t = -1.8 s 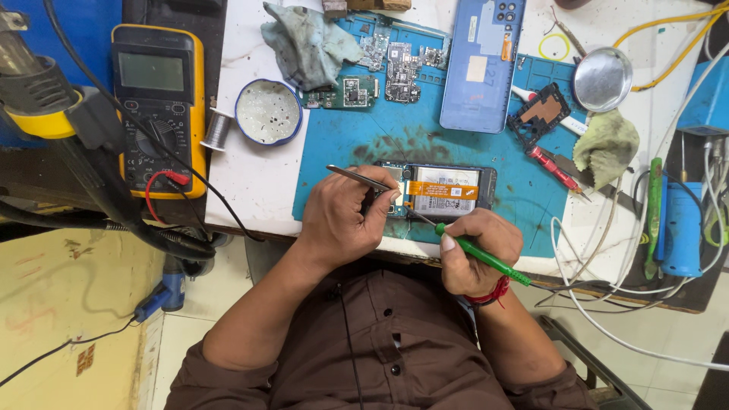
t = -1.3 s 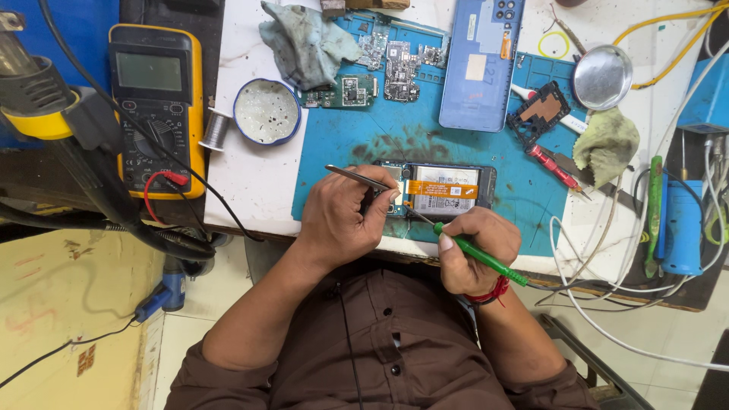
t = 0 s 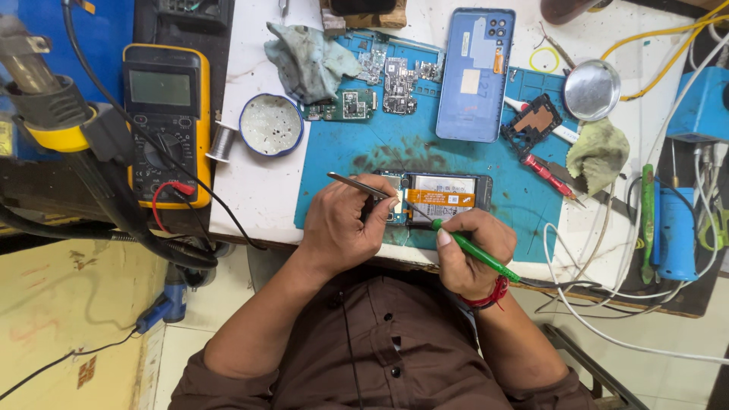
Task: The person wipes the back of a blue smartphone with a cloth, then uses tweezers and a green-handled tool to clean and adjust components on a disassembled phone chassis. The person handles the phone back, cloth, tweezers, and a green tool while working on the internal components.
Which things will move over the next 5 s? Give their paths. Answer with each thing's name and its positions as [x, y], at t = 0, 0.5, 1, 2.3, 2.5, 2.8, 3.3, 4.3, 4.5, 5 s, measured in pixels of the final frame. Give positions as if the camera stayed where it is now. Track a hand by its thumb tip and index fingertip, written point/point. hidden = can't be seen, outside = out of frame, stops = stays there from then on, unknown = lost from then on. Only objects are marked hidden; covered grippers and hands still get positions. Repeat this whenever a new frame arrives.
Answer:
metal tweezers: [364, 187] [363, 187] [358, 185] [343, 173] [353, 179] [359, 181] stops
green-handled soldering tool: [465, 244] [463, 254] [480, 229] [475, 221] [483, 211] [471, 228] stops
open phone chassis with orange flex cable: [433, 199] [433, 199] [434, 201] [410, 218] [410, 215] stops
left hand: [392, 202]/[387, 195] [391, 201]/[387, 195] [392, 200]/[388, 194] [388, 183]/[384, 175] [389, 181]/[385, 178] stops
right hand: [444, 229]/[449, 227] [444, 242]/[450, 238] [458, 215]/[461, 200] [455, 234]/[481, 192] [468, 202]/[473, 187] [451, 209]/[460, 207] stops

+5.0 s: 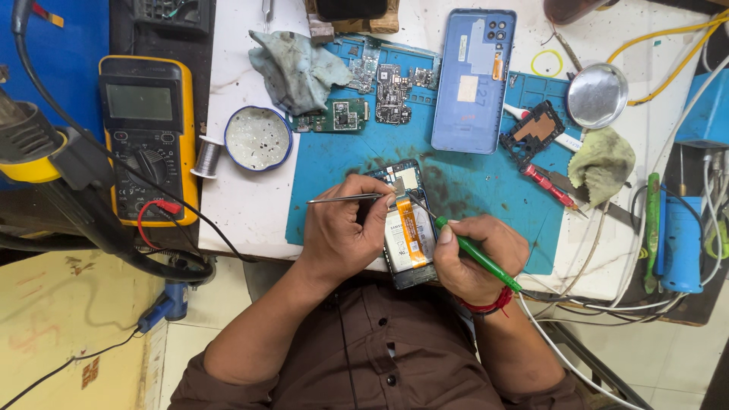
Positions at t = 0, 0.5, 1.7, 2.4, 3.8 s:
green-handled soldering tool: [467, 245] [465, 243] [468, 242] [467, 241] [488, 224]
left hand: [390, 196]/[384, 193] [389, 195]/[383, 192] [391, 195]/[383, 191] [390, 194]/[383, 191] [393, 196]/[394, 182]
right hand: [446, 227]/[456, 225] [446, 224]/[454, 223] [449, 224]/[456, 226] [448, 222]/[455, 223] [471, 206]/[480, 203]

